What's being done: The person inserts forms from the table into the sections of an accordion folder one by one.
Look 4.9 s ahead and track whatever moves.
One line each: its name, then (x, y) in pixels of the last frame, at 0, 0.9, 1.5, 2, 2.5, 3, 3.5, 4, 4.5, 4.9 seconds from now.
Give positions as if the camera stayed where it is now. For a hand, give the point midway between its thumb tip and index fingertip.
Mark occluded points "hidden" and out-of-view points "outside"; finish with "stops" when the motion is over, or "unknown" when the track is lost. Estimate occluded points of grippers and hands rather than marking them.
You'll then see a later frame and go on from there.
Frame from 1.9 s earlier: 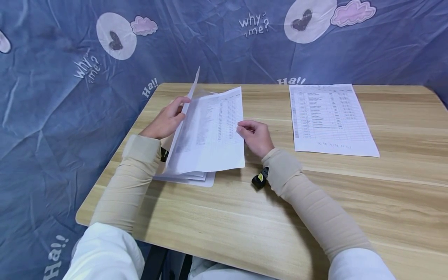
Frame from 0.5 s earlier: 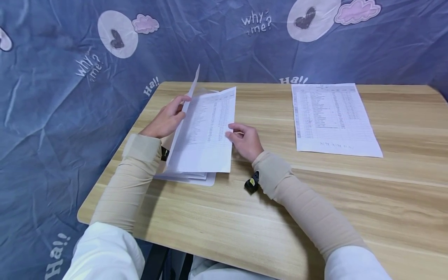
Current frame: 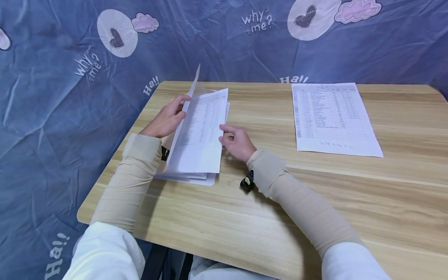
printed paper form: (200, 132) (197, 133) (194, 133) (192, 133) (192, 133) (192, 133) (190, 132) (192, 132) stops
right hand: (223, 131) (216, 133) (210, 134) (208, 133) (208, 134) (208, 136) (206, 136) (206, 135) (252, 126) (288, 119)

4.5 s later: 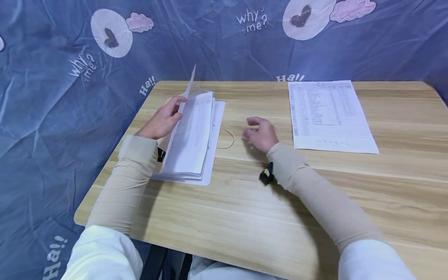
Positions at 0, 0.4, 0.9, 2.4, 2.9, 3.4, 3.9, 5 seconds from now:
printed paper form: (328, 114) (328, 114) (328, 114) (327, 113) (325, 115) (323, 116) (314, 112) (276, 117)
right hand: (249, 125) (285, 118) (315, 115) (371, 122) unknown

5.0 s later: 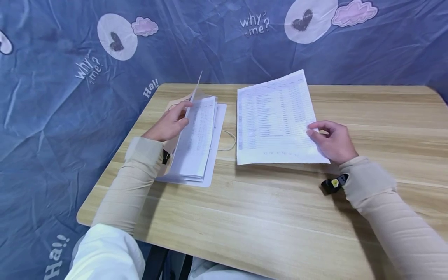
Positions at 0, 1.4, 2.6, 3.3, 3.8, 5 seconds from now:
printed paper form: (277, 121) (224, 128) (217, 129) (207, 130) (201, 130) (193, 129)
right hand: (314, 129) (257, 132) (244, 131) (229, 133) (217, 133) (198, 133)

